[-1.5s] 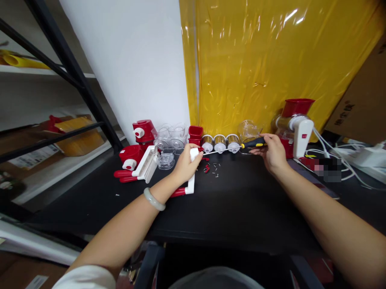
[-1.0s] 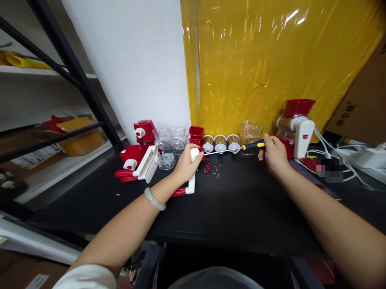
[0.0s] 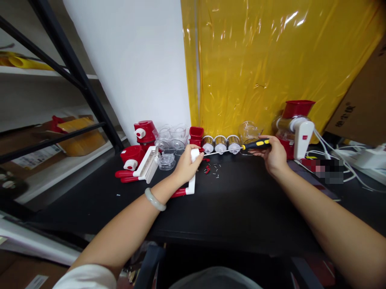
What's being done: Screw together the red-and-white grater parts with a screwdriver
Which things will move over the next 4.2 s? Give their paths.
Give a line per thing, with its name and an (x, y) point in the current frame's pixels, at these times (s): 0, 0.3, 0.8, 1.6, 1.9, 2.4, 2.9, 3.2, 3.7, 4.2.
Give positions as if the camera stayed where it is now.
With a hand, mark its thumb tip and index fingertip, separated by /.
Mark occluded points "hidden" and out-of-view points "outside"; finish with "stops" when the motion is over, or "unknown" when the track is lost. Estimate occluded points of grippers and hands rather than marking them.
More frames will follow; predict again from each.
right hand: (268, 138)/(261, 137) (267, 134)/(263, 138) (271, 132)/(269, 143) (268, 135)/(260, 141) (268, 132)/(262, 141) (266, 132)/(264, 147) (265, 134)/(264, 150) (266, 134)/(264, 149) (265, 141)/(255, 138) (262, 138)/(256, 139)

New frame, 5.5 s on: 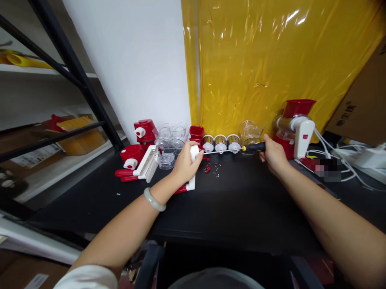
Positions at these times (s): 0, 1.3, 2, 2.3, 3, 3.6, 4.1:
right hand: (263, 134)/(264, 147) (261, 136)/(259, 146) (260, 141)/(257, 144) (259, 137)/(259, 146) (260, 143)/(256, 142) (260, 142)/(257, 143) (260, 139)/(257, 143)

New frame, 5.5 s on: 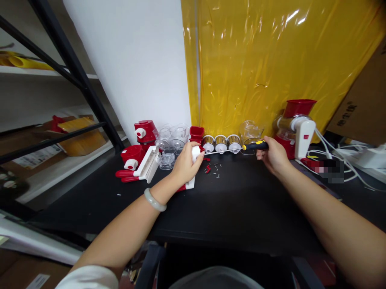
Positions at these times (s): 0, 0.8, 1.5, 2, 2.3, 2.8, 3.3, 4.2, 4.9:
right hand: (263, 137)/(260, 141) (261, 140)/(258, 140) (261, 134)/(260, 142) (266, 132)/(263, 139) (268, 131)/(265, 139) (267, 132)/(263, 140) (267, 132)/(262, 141) (262, 135)/(260, 140) (262, 143)/(257, 141)

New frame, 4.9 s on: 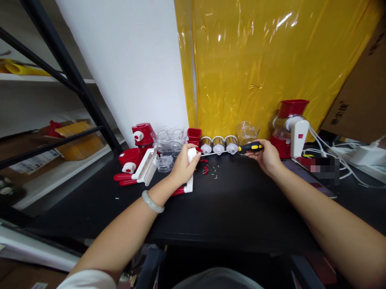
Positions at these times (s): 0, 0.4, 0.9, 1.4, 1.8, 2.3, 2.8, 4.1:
right hand: (258, 144)/(254, 141) (256, 140)/(253, 141) (258, 140)/(254, 140) (260, 133)/(258, 140) (260, 131)/(259, 140) (264, 130)/(260, 140) (263, 132)/(260, 140) (261, 139)/(258, 139)

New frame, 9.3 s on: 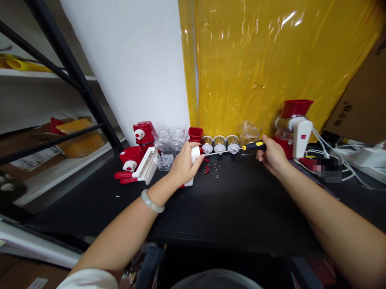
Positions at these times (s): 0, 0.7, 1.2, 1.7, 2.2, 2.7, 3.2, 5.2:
left hand: (202, 155)/(200, 145) (205, 158)/(202, 146) (201, 154)/(198, 144) (204, 157)/(201, 146) (204, 157)/(201, 146) (204, 157)/(201, 146) (204, 157)/(201, 146) (186, 141)/(191, 141)
right hand: (262, 134)/(261, 143) (259, 135)/(263, 147) (259, 139)/(257, 140) (261, 137)/(259, 141) (261, 135)/(259, 142) (261, 142)/(258, 140) (260, 138)/(260, 142) (270, 131)/(270, 139)

